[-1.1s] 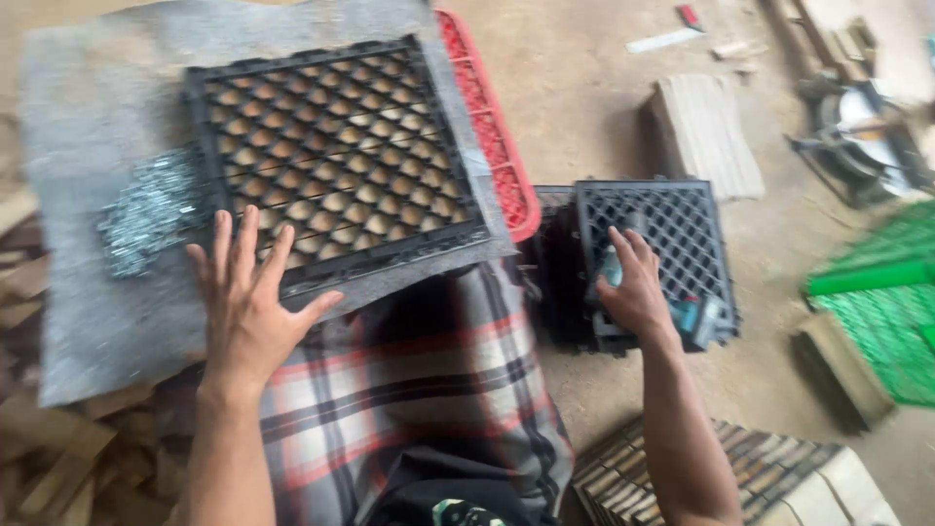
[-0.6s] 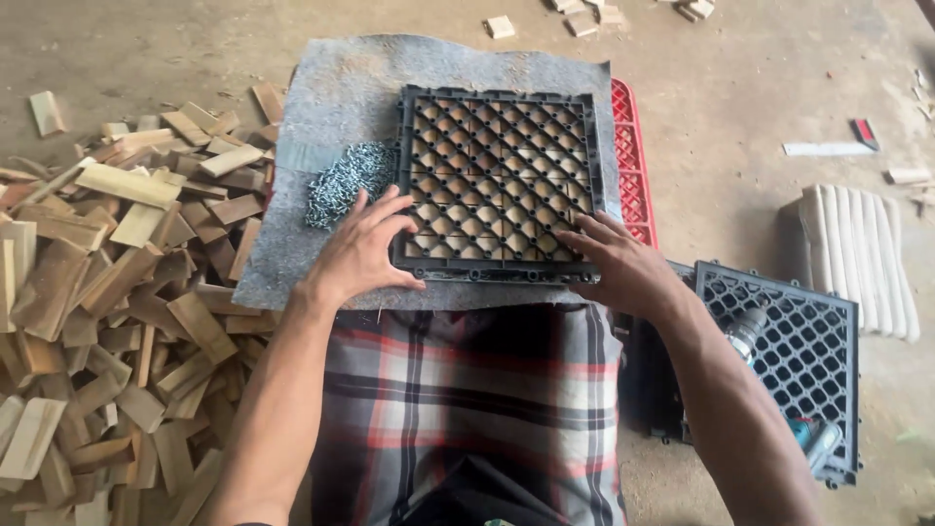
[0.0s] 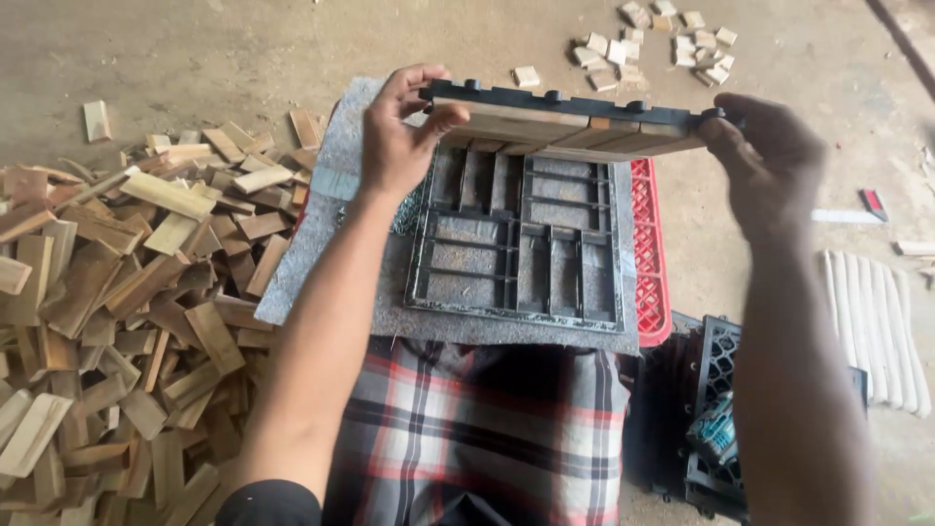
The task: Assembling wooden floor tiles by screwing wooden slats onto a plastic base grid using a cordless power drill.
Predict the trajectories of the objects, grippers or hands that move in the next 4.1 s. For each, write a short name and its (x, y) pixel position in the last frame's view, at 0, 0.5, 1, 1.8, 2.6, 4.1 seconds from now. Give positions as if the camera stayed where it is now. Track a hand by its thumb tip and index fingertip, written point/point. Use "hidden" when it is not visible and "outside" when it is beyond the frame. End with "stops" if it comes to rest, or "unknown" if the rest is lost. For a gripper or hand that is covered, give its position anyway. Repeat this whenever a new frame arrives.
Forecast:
wooden slat tile with black plastic grid base: (567, 129) (569, 113) (570, 183) (545, 211) (518, 229) (564, 283)
left hand: (462, 117)/(442, 77) (473, 108)/(448, 82) (479, 134)/(459, 135) (447, 187)/(422, 152) (417, 211)/(392, 186) (424, 301)/(432, 252)
right hand: (706, 128)/(721, 104) (691, 134)/(709, 112) (711, 154)/(735, 119) (627, 332)/(658, 263) (658, 319)/(641, 283) (662, 359)/(658, 346)

